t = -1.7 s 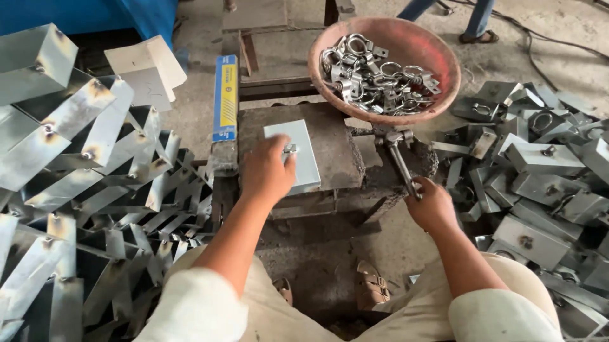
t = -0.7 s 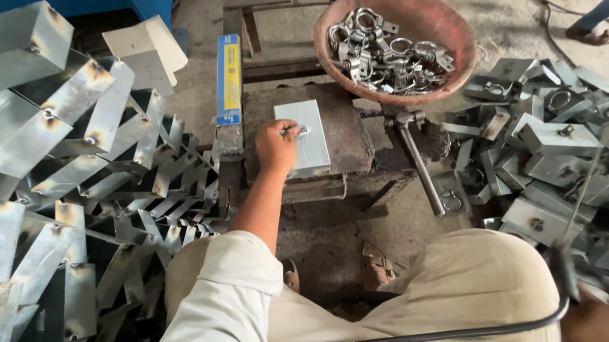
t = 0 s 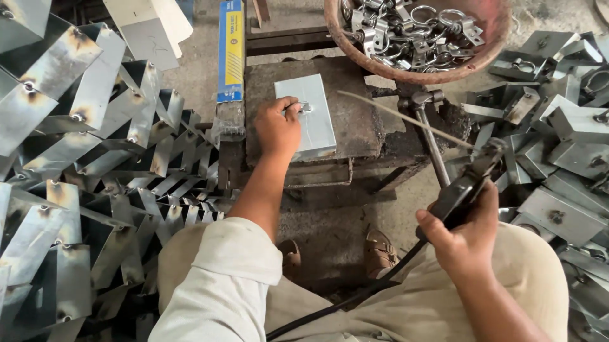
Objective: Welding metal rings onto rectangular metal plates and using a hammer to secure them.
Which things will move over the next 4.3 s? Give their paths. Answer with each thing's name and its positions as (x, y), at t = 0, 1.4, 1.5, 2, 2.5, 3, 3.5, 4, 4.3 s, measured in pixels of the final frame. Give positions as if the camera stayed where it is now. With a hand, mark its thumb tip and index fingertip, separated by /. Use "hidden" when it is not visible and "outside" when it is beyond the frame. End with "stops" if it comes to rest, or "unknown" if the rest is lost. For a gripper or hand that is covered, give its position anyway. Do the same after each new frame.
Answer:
welding electrode holder with rod and cable: (464, 188) (432, 190) (431, 190) (430, 189) (431, 191) (430, 191) (439, 189) (434, 188) (430, 187)
right hand: (423, 213)/(462, 181) (397, 216)/(433, 177) (397, 216)/(431, 178) (395, 217)/(428, 178) (398, 217)/(427, 184) (397, 219)/(426, 184) (403, 213)/(433, 186) (399, 215)/(430, 178) (397, 216)/(426, 181)

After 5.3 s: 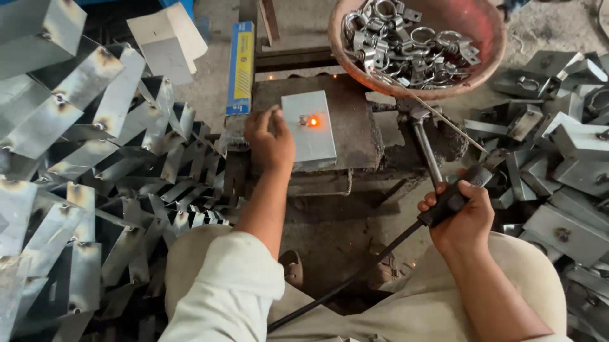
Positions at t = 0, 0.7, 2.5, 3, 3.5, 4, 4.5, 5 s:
rectangular metal box with ring latch: (308, 129) (299, 133) (326, 142) (357, 150) (305, 128) stops
ball-peen hammer: (426, 150) (426, 150) (426, 150) (426, 140) (426, 131) (412, 154) (372, 149) (377, 151)
welding electrode holder with rod and cable: (455, 196) (497, 216) outside stops
left hand: (281, 114)/(278, 111) (287, 153)/(275, 144) (279, 173)/(343, 180) (279, 162)/(322, 166) (308, 161)/(308, 157) (313, 159)/(311, 156) stops
right hand: (465, 187)/(461, 173) (514, 211)/(503, 194) outside (384, 144)/(392, 150) (395, 153)/(422, 142) (416, 184)/(427, 154) (384, 181)/(388, 152) (387, 183)/(394, 153)

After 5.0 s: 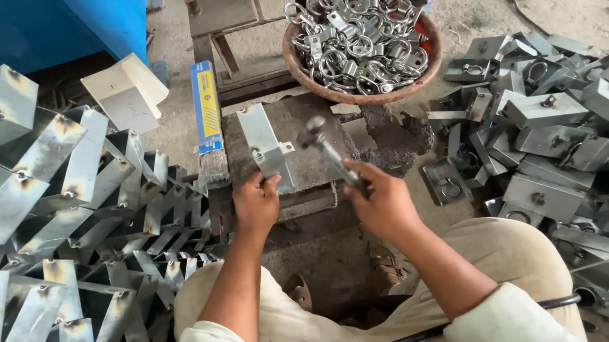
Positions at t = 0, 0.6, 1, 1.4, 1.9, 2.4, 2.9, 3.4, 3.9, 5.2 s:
rectangular metal box with ring latch: (265, 148) (293, 164) (293, 163) (336, 190) (327, 190) (321, 189) (321, 187) (325, 187) (321, 188) (282, 155)
ball-peen hammer: (336, 160) (419, 151) (415, 154) (450, 150) (403, 194) (353, 219) (349, 213) (338, 212) (390, 167) (386, 140)
left hand: (275, 177)/(272, 177) (297, 181)/(294, 170) (271, 171)/(253, 150) (304, 189)/(295, 166) (292, 191)/(289, 171) (287, 192)/(286, 171) (287, 191)/(286, 172) (285, 191)/(283, 172) (283, 191)/(282, 168) (246, 203)/(236, 192)
right hand: (348, 190)/(349, 160) (396, 157)/(401, 155) (398, 159)/(400, 157) (429, 154)/(433, 154) (398, 205)/(397, 189) (363, 234)/(361, 221) (360, 231)/(365, 221) (357, 234)/(359, 220) (401, 188)/(405, 164) unknown

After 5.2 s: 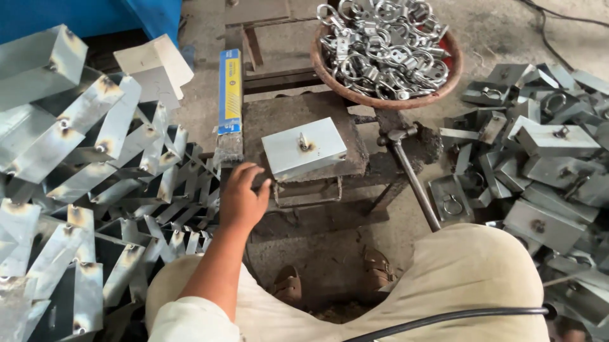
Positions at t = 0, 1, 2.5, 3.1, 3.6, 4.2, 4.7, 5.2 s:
welding electrode holder with rod and cable: hidden (434, 154) (425, 150) (422, 156) (420, 157) (415, 158) (449, 152) (335, 231)
left hand: (268, 181)/(260, 169) (308, 256)/(306, 241) (313, 251)/(309, 234) (311, 250)/(309, 233) (312, 250)/(309, 234) stops

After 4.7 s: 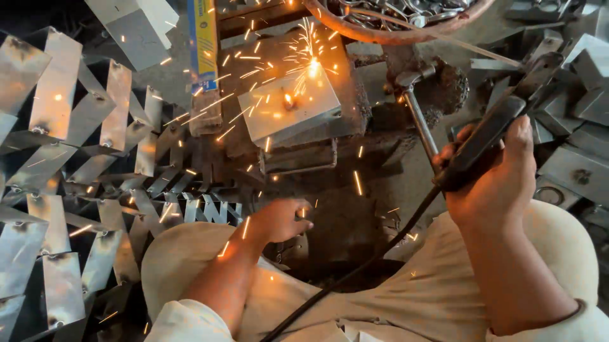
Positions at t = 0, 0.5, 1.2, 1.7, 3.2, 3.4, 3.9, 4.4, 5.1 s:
welding electrode holder with rod and cable: (493, 125) (319, 239) (280, 232) (280, 229) (432, 144) (430, 142) (424, 138) (452, 122) (422, 134)
left hand: (312, 227)/(311, 207) (316, 228)/(313, 208) (310, 230)/(311, 207) (311, 228)/(312, 205) (320, 224)/(321, 205) (320, 223)/(320, 204) (320, 218)/(322, 203) stops
right hand: (523, 126)/(492, 122) (327, 252)/(340, 213) (290, 245)/(284, 214) (292, 243)/(288, 212) (403, 160)/(442, 111) (402, 160)/(442, 111) (395, 164)/(433, 111) (411, 153)/(455, 101) (399, 162)/(433, 107)

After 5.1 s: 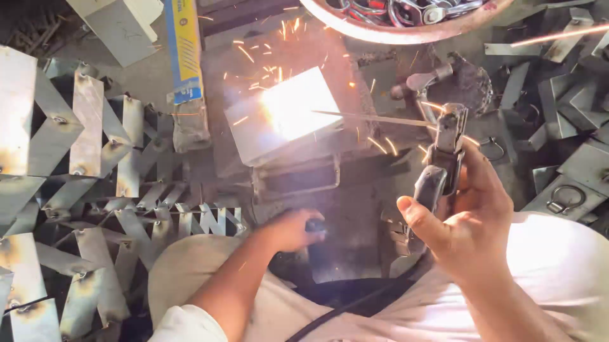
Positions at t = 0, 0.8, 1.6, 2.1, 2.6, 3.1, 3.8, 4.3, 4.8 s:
rectangular metal box with ring latch: (284, 115) (304, 124) (360, 193) outside stops
welding electrode holder with rod and cable: (436, 173) outside (586, 330) (586, 330) hidden hidden hidden hidden hidden
rectangular metal box with empty slot: hidden hidden hidden hidden hidden outside outside (273, 237) (326, 192)
left hand: (323, 237)/(320, 218) (281, 167)/(247, 102) (377, 194)/(420, 129) (540, 209)/(573, 152) (212, 247)/(191, 218) outside outside (250, 232)/(253, 230) (291, 202)/(293, 188)
right hand: (409, 201)/(447, 139) outside outside outside outside (423, 185)/(420, 193) (380, 189)/(380, 187) (378, 205)/(376, 204) (411, 185)/(405, 188)

